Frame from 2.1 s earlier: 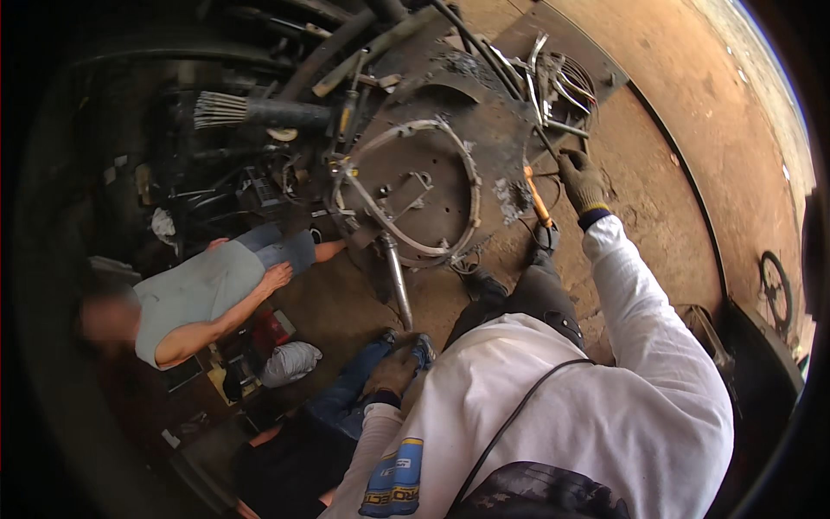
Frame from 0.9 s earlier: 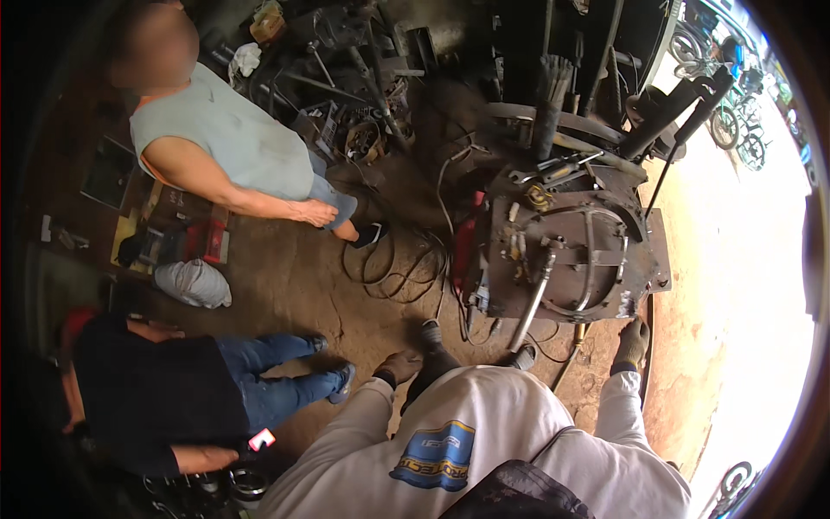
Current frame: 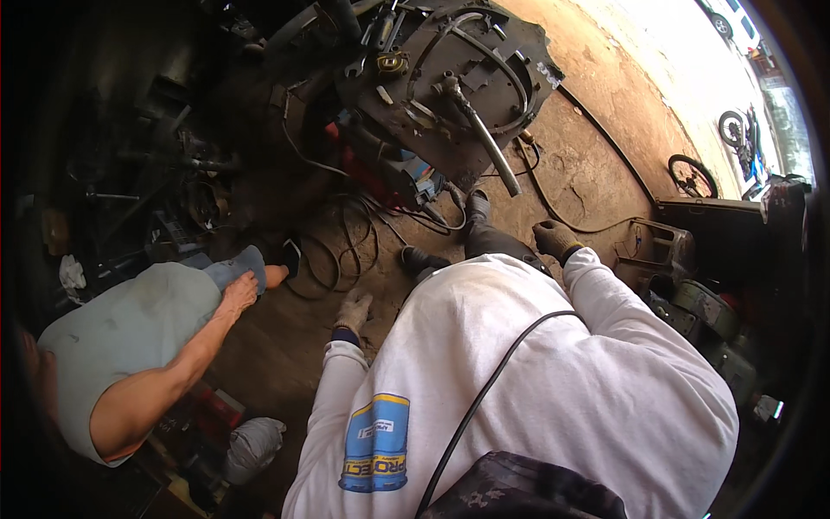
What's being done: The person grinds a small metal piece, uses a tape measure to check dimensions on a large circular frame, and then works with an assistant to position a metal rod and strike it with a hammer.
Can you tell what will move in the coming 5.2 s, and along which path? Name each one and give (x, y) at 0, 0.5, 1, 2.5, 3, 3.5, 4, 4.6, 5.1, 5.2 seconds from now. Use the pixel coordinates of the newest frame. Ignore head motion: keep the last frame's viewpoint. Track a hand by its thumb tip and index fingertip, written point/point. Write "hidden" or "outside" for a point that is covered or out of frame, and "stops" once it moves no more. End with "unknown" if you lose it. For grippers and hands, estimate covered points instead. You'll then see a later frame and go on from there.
silver locking pliers: (493, 22) (493, 22) (493, 22) (493, 22) (493, 22) hidden hidden (460, 36) (469, 51) (469, 51)
left hand: (368, 295)/(360, 288) (381, 228)/(373, 221) (425, 251)/(412, 252) (601, 218)/(591, 227) (631, 203)/(620, 214) (656, 204)/(649, 214) (649, 199)/(646, 211) (653, 212)/(648, 223) stops
right hand: (535, 226)/(534, 232) (566, 237)/(565, 243) (610, 192)/(606, 197) (561, 50)/(561, 56) (497, 40)/(492, 45) (424, 55)/(418, 57) (428, 63)/(423, 66) (454, 61)/(450, 63) (435, 42)/(425, 45) (438, 38)/(428, 43)

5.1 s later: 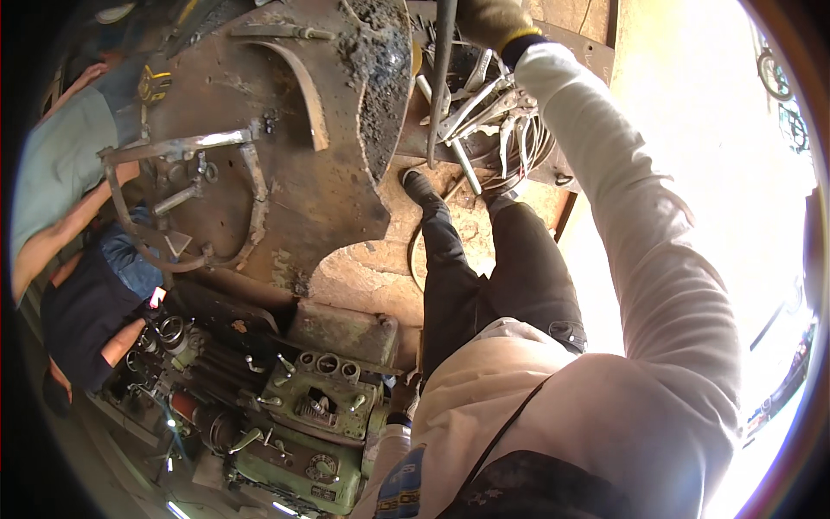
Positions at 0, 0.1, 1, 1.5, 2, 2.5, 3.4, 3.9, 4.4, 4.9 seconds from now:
silver locking pliers: (480, 70) (480, 70) (522, 57) (515, 63) stops
left hand: (420, 375)/(415, 370) (419, 374)/(416, 371) (414, 370)/(412, 362) (413, 367)/(411, 358) (414, 367)/(409, 355) (413, 369)/(409, 358) (417, 365)/(414, 356) (414, 361)/(412, 353) (400, 333)/(395, 319) (316, 334)/(348, 327)
right hand: (457, 15)/(445, 6) (462, 16)/(448, 9) (474, 70)/(474, 64) (437, 119)/(436, 100) (465, 82)/(461, 80) (435, 69)/(437, 65) (437, 84)/(444, 84) (445, 86)/(450, 81) (507, 143)/(509, 132) (367, 334)/(334, 333)

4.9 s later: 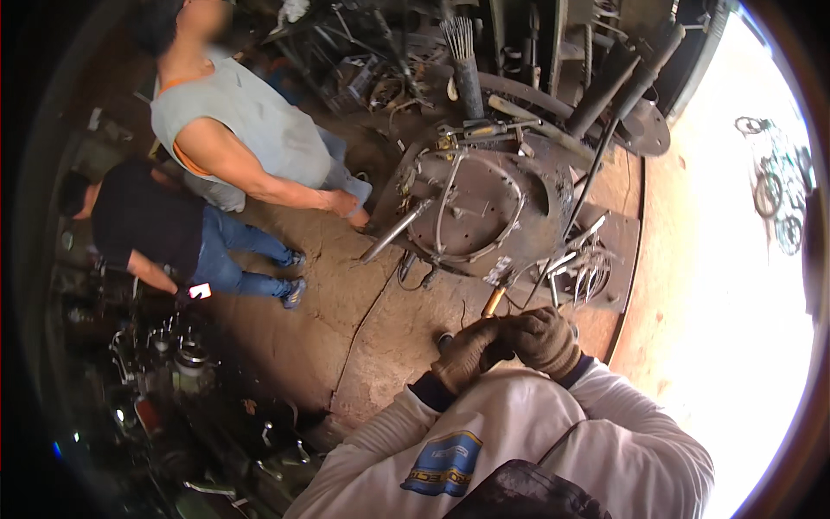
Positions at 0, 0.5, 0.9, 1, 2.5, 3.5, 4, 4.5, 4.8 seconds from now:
short thin metal rod: hidden (384, 261) (384, 188) (394, 174) (426, 175) (420, 183) stops
left hand: (496, 322)/(517, 324) (381, 270)/(389, 268) (381, 190)/(385, 193) (393, 179)/(397, 182) (426, 182)/(426, 173) (424, 199)/(421, 167) (424, 198)/(426, 173) stops
right hand: (517, 343)/(503, 330) (486, 336)/(488, 317) (514, 340)/(520, 332) (515, 346)/(522, 341) (435, 373)/(443, 377) stops

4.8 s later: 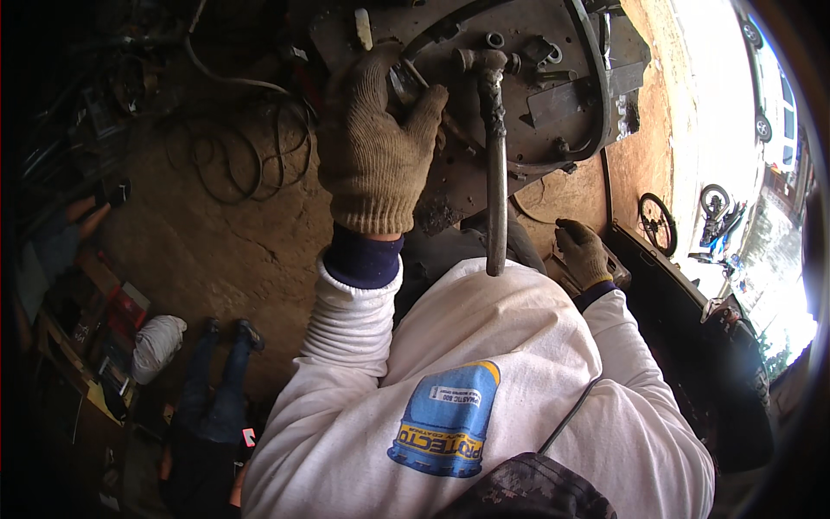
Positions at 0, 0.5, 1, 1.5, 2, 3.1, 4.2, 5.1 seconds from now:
left hand: (442, 91)/(395, 53) (443, 93)/(398, 56) (442, 93)/(402, 56) (411, 41)/(385, 3) outside (355, 225)/(345, 219) unknown
right hand: (558, 232)/(559, 225) (559, 230)/(558, 223) (557, 230)/(557, 222) (550, 213)/(546, 209) (551, 192)/(547, 192) (542, 198)/(536, 198) (522, 217)/(520, 212) (340, 225)/(353, 214)

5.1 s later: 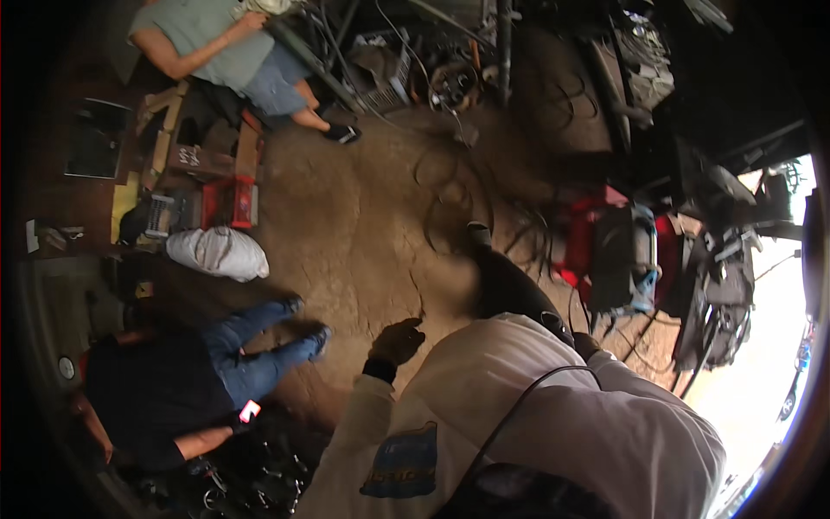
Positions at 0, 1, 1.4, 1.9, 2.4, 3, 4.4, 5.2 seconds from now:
left hand: (422, 337)/(418, 324) outside outside outside outside outside outside outside
right hand: (560, 346)/(564, 345) (531, 236)/(528, 240) (434, 136)/(435, 149) outside outside outside outside (431, 217)/(435, 222)

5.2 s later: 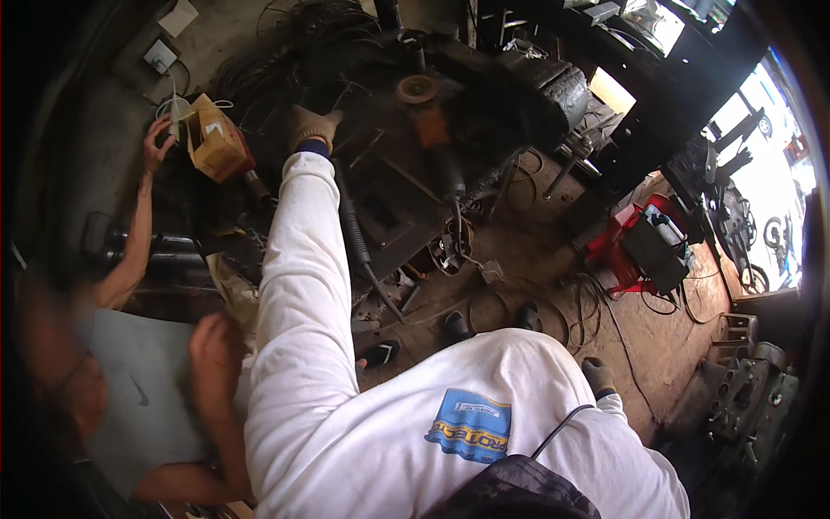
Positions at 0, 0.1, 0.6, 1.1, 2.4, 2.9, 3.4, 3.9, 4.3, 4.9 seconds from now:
round wire guard frame with crossbars: (318, 88) (314, 87) hidden hidden hidden hidden (781, 276) (781, 276) (781, 276) (750, 224)
left hand: (335, 116)/(299, 111) (330, 115)/(294, 109) (413, 193)/(406, 182) (595, 335)/(587, 314) (727, 265)/(725, 256) (728, 260)/(724, 259) (742, 271)/(735, 263) (732, 273)/(726, 265) (757, 227)/(762, 229) (742, 238)/(744, 234)
right hand: (585, 360)/(583, 358) (585, 362)/(583, 360) (589, 350)/(587, 350) (725, 271)/(730, 263) (716, 321)/(711, 323) (739, 281)/(733, 279) (742, 274)/(737, 272) (743, 260)/(739, 255) (761, 250)/(760, 240) (756, 230)/(751, 221)

